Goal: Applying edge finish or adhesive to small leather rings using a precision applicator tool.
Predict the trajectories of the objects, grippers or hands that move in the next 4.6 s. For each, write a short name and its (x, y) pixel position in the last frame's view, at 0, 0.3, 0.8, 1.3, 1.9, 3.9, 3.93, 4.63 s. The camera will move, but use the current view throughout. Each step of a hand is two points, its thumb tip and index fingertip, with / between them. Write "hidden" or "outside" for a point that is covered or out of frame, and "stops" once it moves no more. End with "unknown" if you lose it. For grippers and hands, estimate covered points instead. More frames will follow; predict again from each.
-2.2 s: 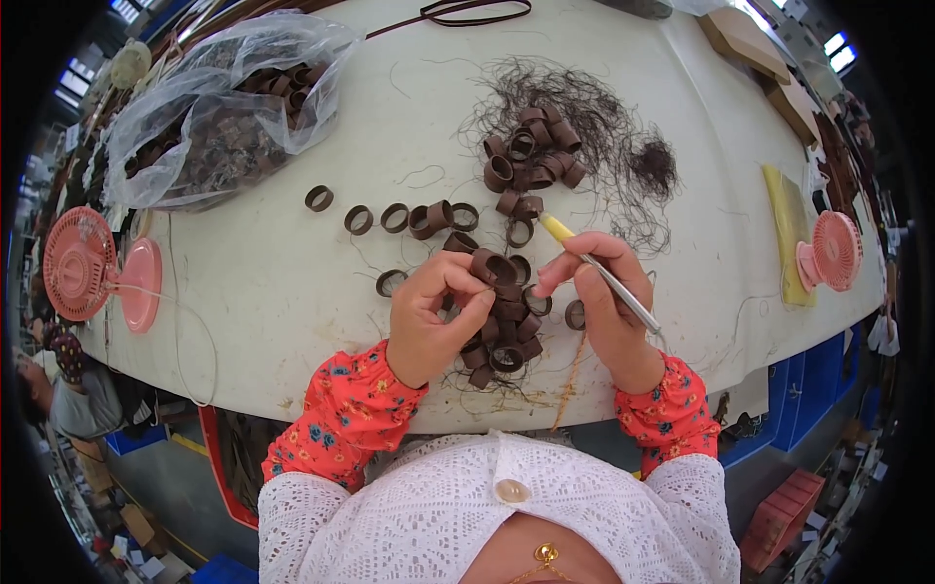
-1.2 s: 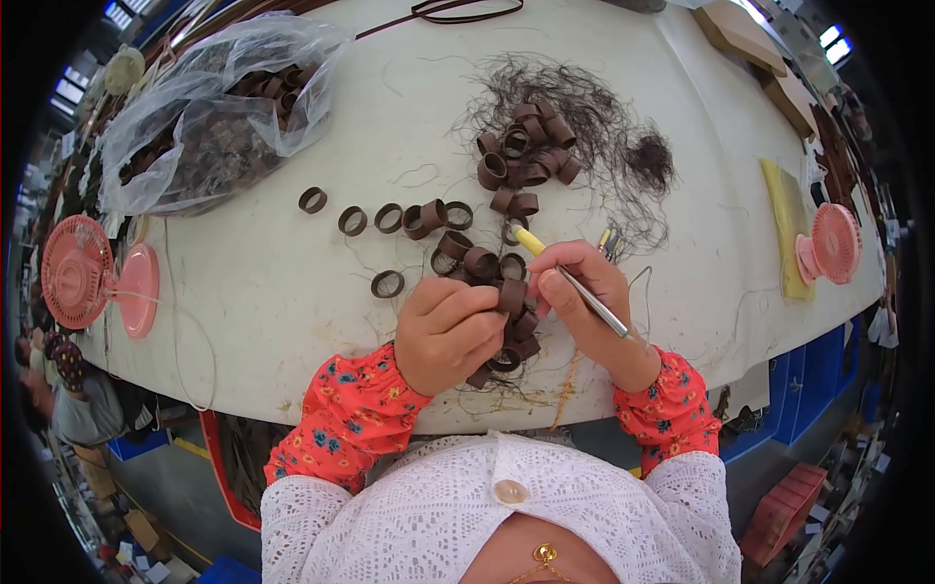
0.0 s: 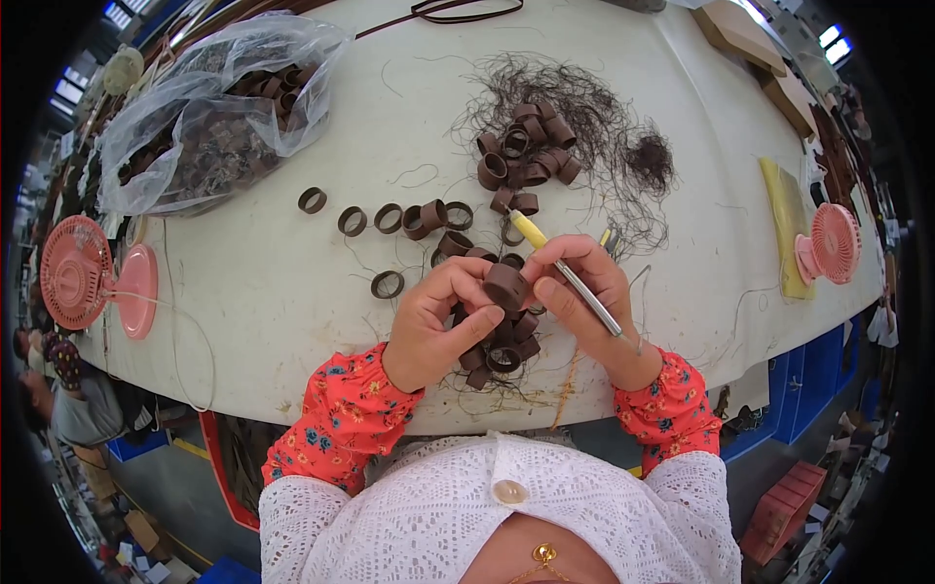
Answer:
metal applicator pen with yellow tip: (565, 272) (604, 272) (590, 279) (605, 269) (602, 268) (561, 284) (559, 284) (593, 275)
brown leather ring: (505, 286) (481, 264) (483, 267) (444, 169) stops
heap of brown leather rings: (497, 324) (497, 324) (497, 324) (498, 309) (483, 270) (467, 247) stops
left hand: (498, 317)/(489, 310) (481, 294)/(469, 291) (483, 298)/(477, 293) (497, 309)/(500, 282) (486, 309)/(501, 287) (488, 296)/(489, 289) stops
right hand: (543, 287)/(540, 261) (595, 275)/(570, 262) (579, 279)/(551, 273) (592, 266)/(569, 258) (580, 265)/(561, 252) (521, 313)/(524, 295) (522, 314)/(524, 294) (588, 269)/(547, 286)

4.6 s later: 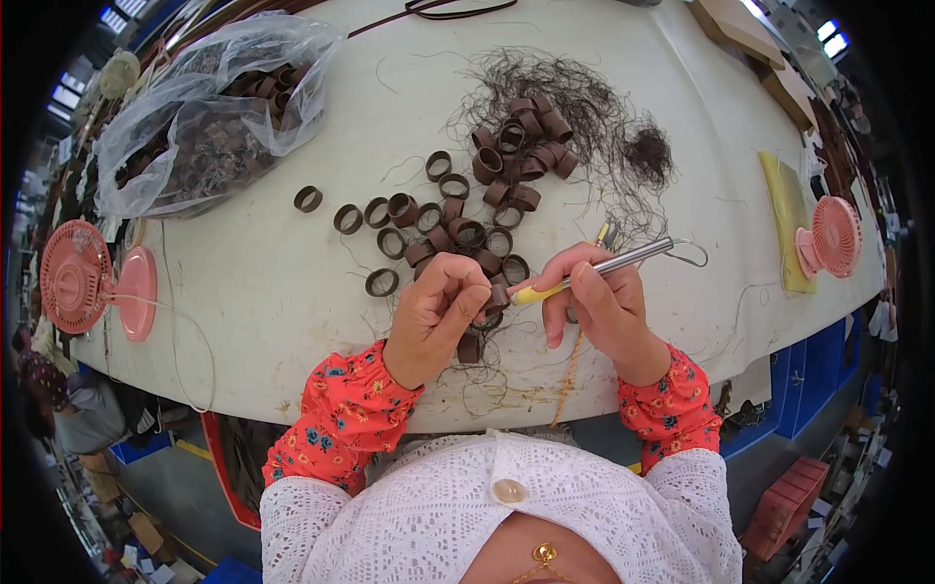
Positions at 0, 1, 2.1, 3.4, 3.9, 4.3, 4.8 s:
metal applicator pen with yellow tip: (592, 270) (591, 271) (553, 295) (581, 272) (587, 271) (547, 285) (560, 269)
brown leather ring: (495, 298) (495, 294) (498, 292) (494, 304) (494, 298) (499, 301) (506, 278)
left hand: (482, 290)/(480, 285) (479, 287)/(478, 281) (477, 286)/(480, 281) (478, 289)/(477, 282) (477, 288)/(476, 281) (482, 284)/(470, 266) (480, 301)/(471, 280)
right hand: (586, 264)/(544, 281) (576, 268)/(539, 282) (523, 305)/(522, 279) (571, 273)/(536, 284) (574, 273)/(542, 275) (522, 301)/(515, 284) (536, 276)/(535, 260)

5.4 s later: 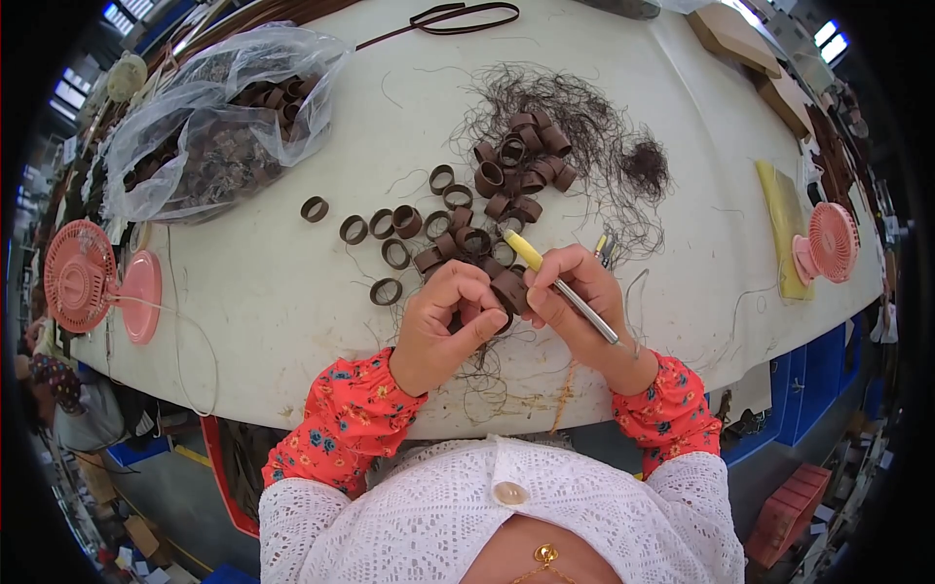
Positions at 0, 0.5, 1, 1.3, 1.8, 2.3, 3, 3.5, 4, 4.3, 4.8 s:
metal applicator pen with yellow tip: (561, 286) (553, 297) (562, 284) (564, 277) (584, 283) (581, 282) (551, 289) (559, 282) (553, 292) (550, 295) (568, 264)
brown leather ring: (510, 291) (499, 291) (509, 293) (504, 288) (482, 271) (481, 271) (505, 284) (509, 293) (504, 288) (502, 291) (496, 277)
left hand: (499, 316)/(491, 310) (498, 316)/(490, 307) (496, 310)/(488, 309) (490, 312)/(485, 305) (478, 295)/(470, 290) (478, 297)/(469, 292) (492, 305)/(485, 293) (497, 312)/(489, 305) (499, 317)/(490, 300) (497, 320)/(488, 305) (485, 301)/(477, 297)
right hand: (535, 297)/(539, 282) (519, 308)/(526, 298) (537, 293)/(541, 278) (540, 290)/(537, 264) (571, 282)/(541, 276) (567, 280)/(541, 277) (523, 299)/(529, 278) (538, 290)/(535, 272) (526, 302)/(531, 283) (522, 306)/(525, 290) (553, 272)/(544, 241)

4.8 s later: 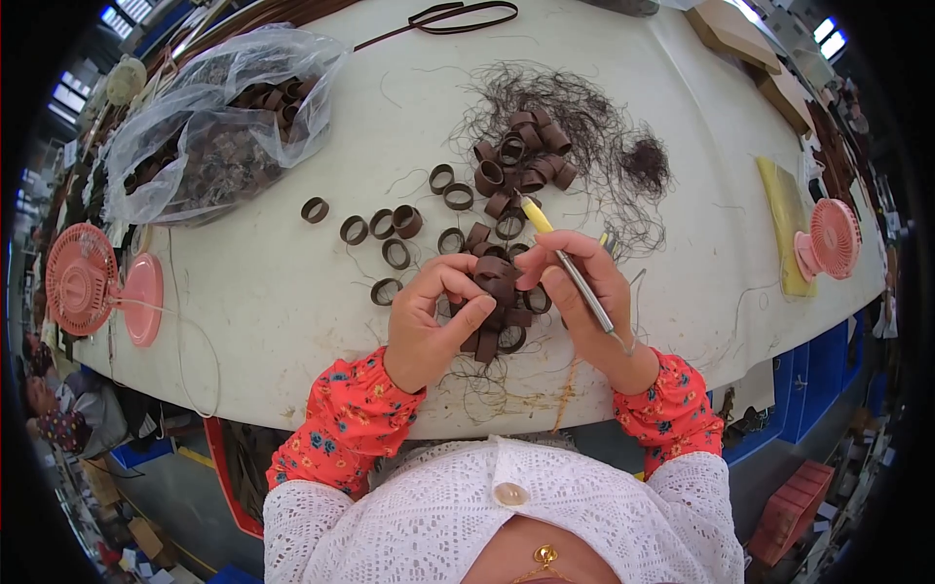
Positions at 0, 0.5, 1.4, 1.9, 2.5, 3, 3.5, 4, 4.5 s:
metal applicator pen with yellow tip: (567, 263) (582, 280) (599, 268) (559, 284) (569, 292) (555, 271) (548, 294) (543, 298) (559, 288)
brown leather ring: hidden hidden hidden (523, 286) (523, 284) (486, 257) (505, 300) (496, 303) (495, 301)
left hand: (485, 301)/(476, 297) (479, 293)/(468, 288) (523, 332)/(523, 310) (524, 305)/(509, 311) (510, 291)/(516, 279) (456, 267)/(470, 251) (490, 301)/(493, 275) (486, 300)/(492, 286) (483, 296)/(484, 292)
right hand: (552, 271)/(542, 240) (572, 282)/(544, 273) (597, 262)/(575, 257) (545, 295)/(535, 273) (544, 299)/(542, 279) (525, 284)/(529, 262) (521, 299)/(522, 289) (519, 310)/(515, 297) (525, 321)/(525, 277)

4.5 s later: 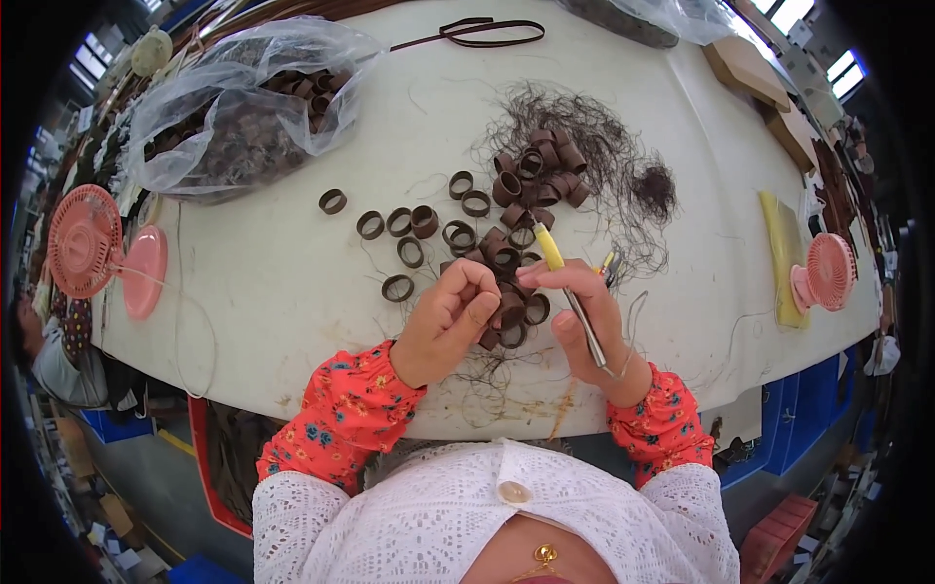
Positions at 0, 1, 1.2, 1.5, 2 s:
metal applicator pen with yellow tip: (570, 295) (595, 289) (594, 288) (595, 288) (556, 292)
right hand: (534, 325)/(539, 281) (584, 286)/(552, 301) (582, 284)/(550, 302) (583, 286)/(550, 303) (529, 307)/(527, 276)

